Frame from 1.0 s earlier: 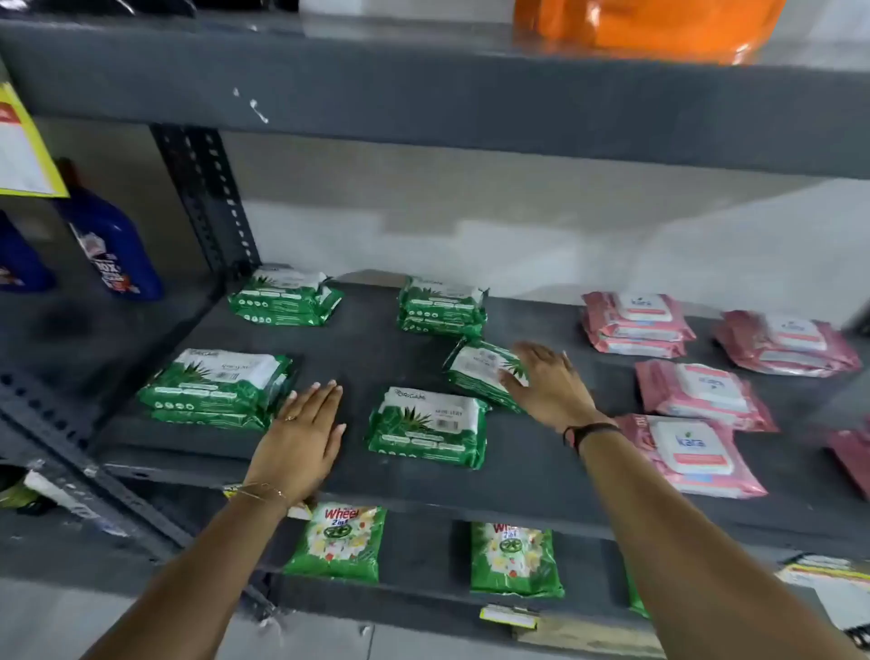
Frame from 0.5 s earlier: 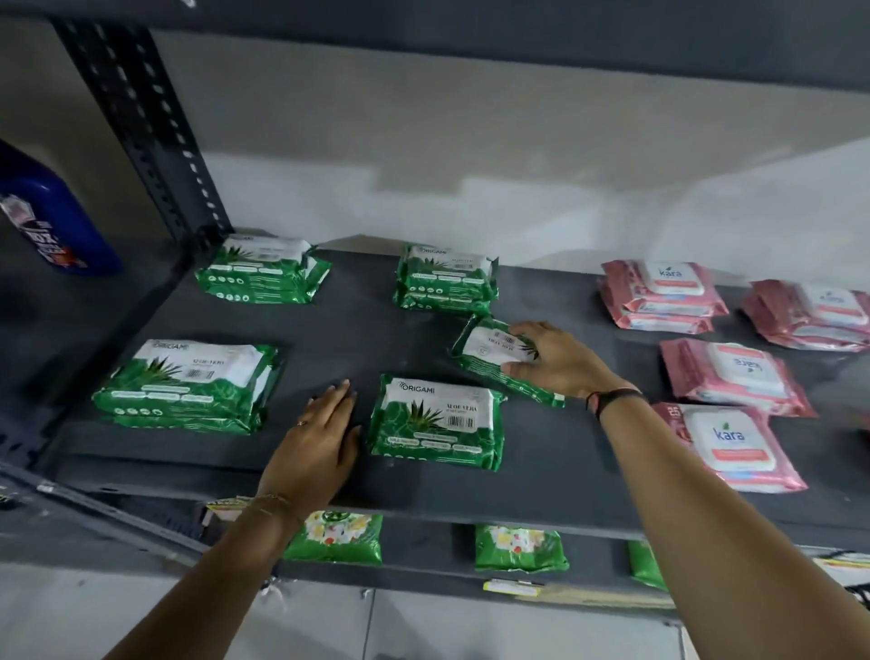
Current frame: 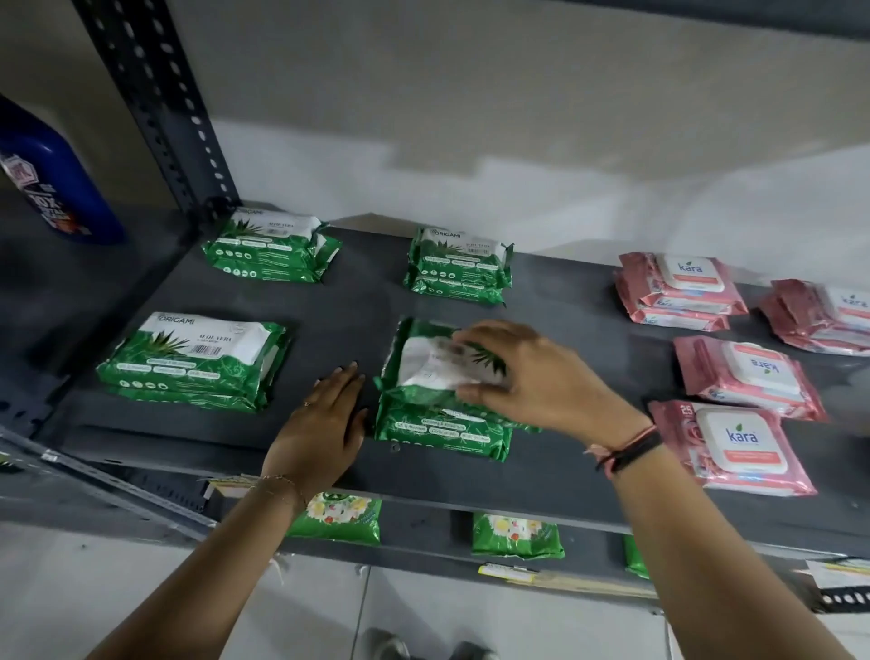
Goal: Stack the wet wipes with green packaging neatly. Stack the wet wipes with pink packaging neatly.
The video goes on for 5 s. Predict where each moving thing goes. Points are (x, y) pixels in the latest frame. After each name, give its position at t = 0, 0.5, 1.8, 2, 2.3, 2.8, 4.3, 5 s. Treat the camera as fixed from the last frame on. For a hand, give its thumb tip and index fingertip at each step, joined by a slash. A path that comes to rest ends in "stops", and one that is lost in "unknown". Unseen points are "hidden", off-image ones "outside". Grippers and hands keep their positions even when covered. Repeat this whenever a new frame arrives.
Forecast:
green wet wipes pack: (451, 367) (430, 399) (432, 398) (434, 394) (443, 395) stops
pink Kara wet wipes pack: (749, 377) (749, 377) (749, 377) (749, 377) (749, 377) (754, 375) (769, 434) (769, 435)
left hand: (368, 411)/(358, 384) (366, 410)/(360, 383) (359, 417)/(360, 387) (361, 416)/(360, 388) (354, 392)/(352, 362) (634, 405)/(603, 382) (617, 446)/(580, 420) (620, 447)/(582, 424)
right hand: (451, 393)/(450, 338) (421, 392)/(416, 362) (431, 430)/(440, 349) (430, 430)/(441, 347) (460, 397)/(479, 324) (763, 388)/(755, 336) (787, 457)/(760, 394) (805, 468)/(774, 387)

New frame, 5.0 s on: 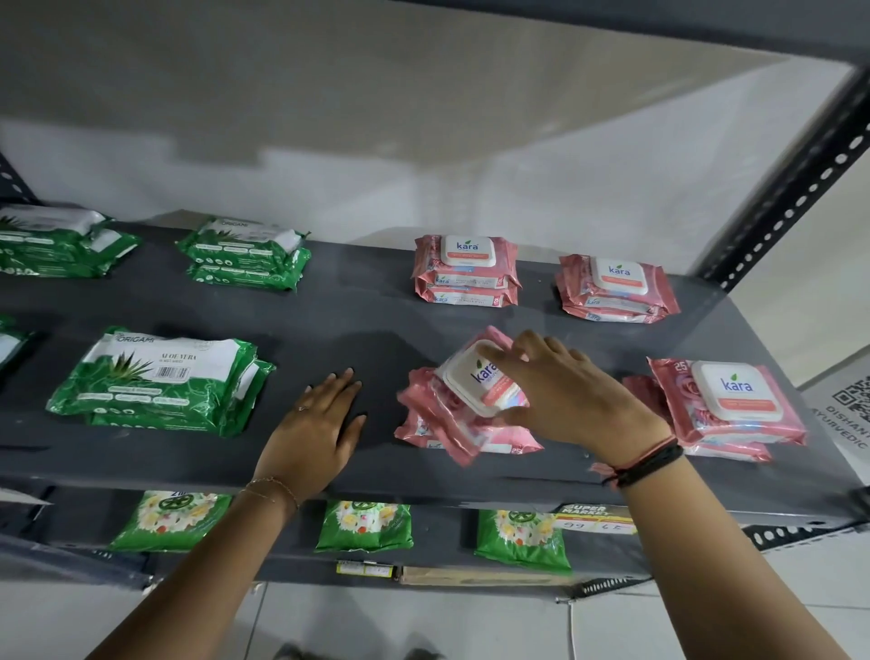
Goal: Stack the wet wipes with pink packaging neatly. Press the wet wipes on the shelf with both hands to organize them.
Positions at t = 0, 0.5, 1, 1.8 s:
pink Kara wet wipes pack: (473, 389) (466, 386) (464, 388) (450, 389)
left hand: (363, 416)/(351, 400) (360, 418)/(352, 395) (361, 420)/(350, 398) (216, 330)/(196, 337)
right hand: (493, 417)/(476, 344) (467, 421)/(453, 340) (465, 426)/(453, 340) (431, 343)/(461, 309)

